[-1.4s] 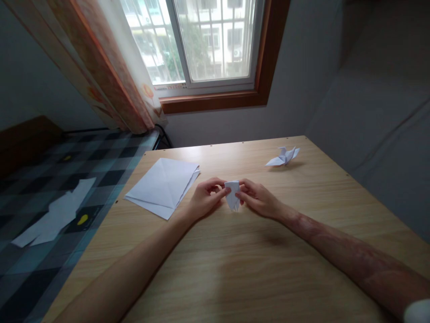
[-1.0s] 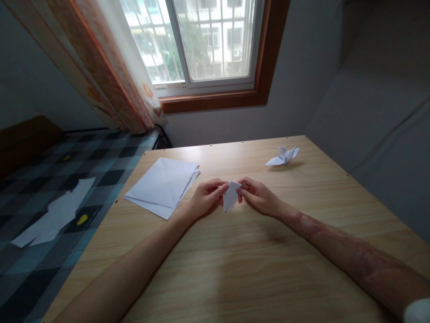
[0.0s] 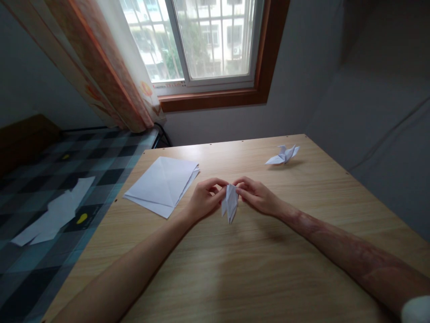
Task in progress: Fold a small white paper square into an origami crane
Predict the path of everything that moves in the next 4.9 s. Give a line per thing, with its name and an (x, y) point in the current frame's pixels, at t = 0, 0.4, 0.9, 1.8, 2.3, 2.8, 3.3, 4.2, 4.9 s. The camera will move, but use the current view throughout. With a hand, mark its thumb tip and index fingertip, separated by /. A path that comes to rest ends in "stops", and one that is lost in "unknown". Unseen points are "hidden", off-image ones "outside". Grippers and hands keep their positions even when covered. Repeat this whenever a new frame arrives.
partly folded white origami paper: (230, 202) (227, 195) (235, 189) stops
left hand: (231, 189)/(229, 189) (229, 186)/(226, 188) (233, 190)/(229, 190) (230, 186)/(224, 188) (227, 188)/(222, 182) (232, 202)/(231, 202) (233, 201)/(231, 203) stops
right hand: (236, 190)/(232, 190) (235, 200)/(233, 188) (239, 184)/(237, 188) (240, 194)/(234, 179) (235, 196)/(235, 197) (236, 197)/(237, 199) (237, 195)/(242, 201) (237, 194)/(241, 197) (238, 193)/(241, 195)

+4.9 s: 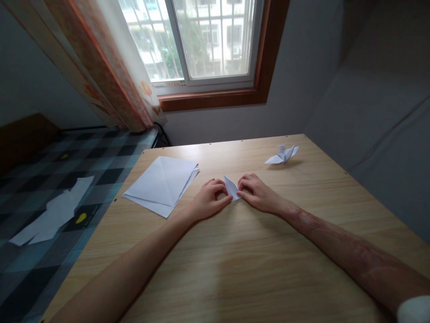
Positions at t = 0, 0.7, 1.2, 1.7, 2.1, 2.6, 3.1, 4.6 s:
left hand: (233, 198)/(229, 201) (231, 194)/(230, 198) (231, 194)/(229, 199) (230, 195)/(230, 199) (230, 194)/(229, 198) (230, 194)/(228, 199) (230, 193)/(227, 199) (227, 189)/(227, 184)

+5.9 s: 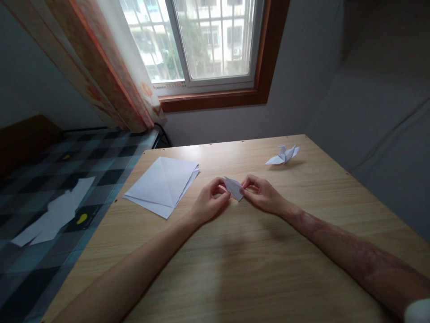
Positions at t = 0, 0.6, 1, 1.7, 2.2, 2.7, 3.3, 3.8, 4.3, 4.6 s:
left hand: (234, 193)/(232, 191) (233, 188)/(232, 189) (232, 188)/(231, 192) (232, 188)/(232, 188) (233, 190)/(230, 189) (233, 191)/(230, 184) (229, 185)/(225, 180) (232, 188)/(230, 186) stops

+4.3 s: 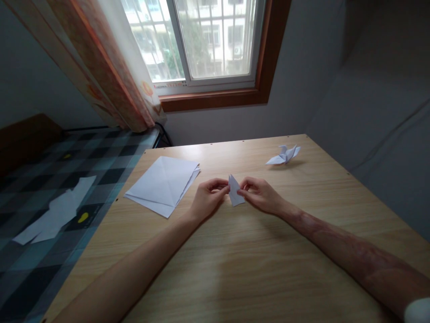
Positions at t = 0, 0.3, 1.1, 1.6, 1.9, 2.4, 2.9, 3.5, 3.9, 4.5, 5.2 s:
left hand: (234, 188)/(233, 186) (233, 187)/(234, 186) (231, 186)/(232, 182) (231, 186)/(233, 184) (231, 185)/(233, 184) (230, 186)/(229, 180) (228, 189)/(226, 186) (233, 199)/(234, 199) (232, 199)/(230, 202) (231, 195)/(225, 198) (229, 195)/(227, 196)
right hand: (238, 192)/(240, 194) (238, 191)/(242, 193) (236, 203)/(234, 199) (237, 201)/(237, 203) (236, 201)/(238, 187) (236, 202)/(237, 196) (236, 199)/(237, 199) (236, 198)/(238, 200) (237, 196)/(239, 201) (239, 194)/(242, 198) (239, 193)/(241, 196)

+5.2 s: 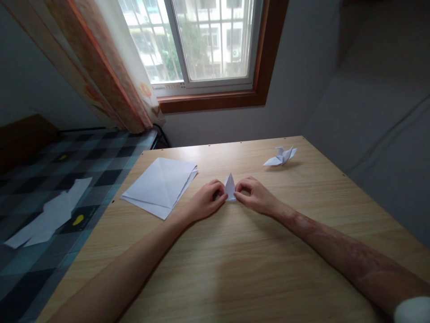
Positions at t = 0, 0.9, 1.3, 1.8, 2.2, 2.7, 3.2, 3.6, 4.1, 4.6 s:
left hand: (226, 196)/(224, 198) (225, 196)/(224, 198) (224, 192)/(222, 192) (224, 194)/(227, 190) (227, 196)/(229, 194) (227, 197)/(228, 194) (226, 197)/(228, 194) (227, 197)/(228, 194) (226, 197)/(229, 194) (229, 207)/(230, 199)
right hand: (236, 194)/(238, 197) (234, 195)/(233, 195) (234, 195)/(231, 192) (233, 196)/(229, 192) (232, 198)/(231, 194) (231, 198)/(231, 194) (234, 197)/(232, 193) (233, 199)/(232, 193) (237, 195)/(233, 194) (243, 193)/(233, 186)

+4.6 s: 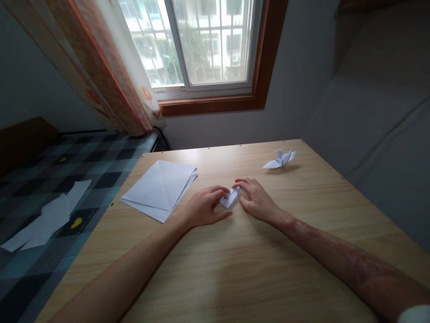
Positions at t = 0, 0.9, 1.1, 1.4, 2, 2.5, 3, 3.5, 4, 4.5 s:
partly folded white origami paper: (230, 197) (230, 191) (229, 194) (228, 190) (228, 189) (229, 193) (231, 193) (232, 192) stops
left hand: (229, 209)/(230, 202) (222, 195)/(224, 196) (222, 195)/(224, 197) (221, 189)/(222, 191) (220, 189)/(222, 187) (223, 191)/(226, 191) (226, 190)/(229, 192) (225, 188)/(226, 192) (228, 193)/(230, 194) (230, 195)/(231, 195)
right hand: (243, 196)/(233, 188) (236, 191)/(235, 194) (235, 190)/(234, 193) (237, 189)/(234, 192) (237, 191)/(232, 191) (235, 191)/(231, 192) (236, 191)/(230, 192) (234, 194)/(231, 191) (236, 192)/(234, 190) (237, 189)/(235, 190)

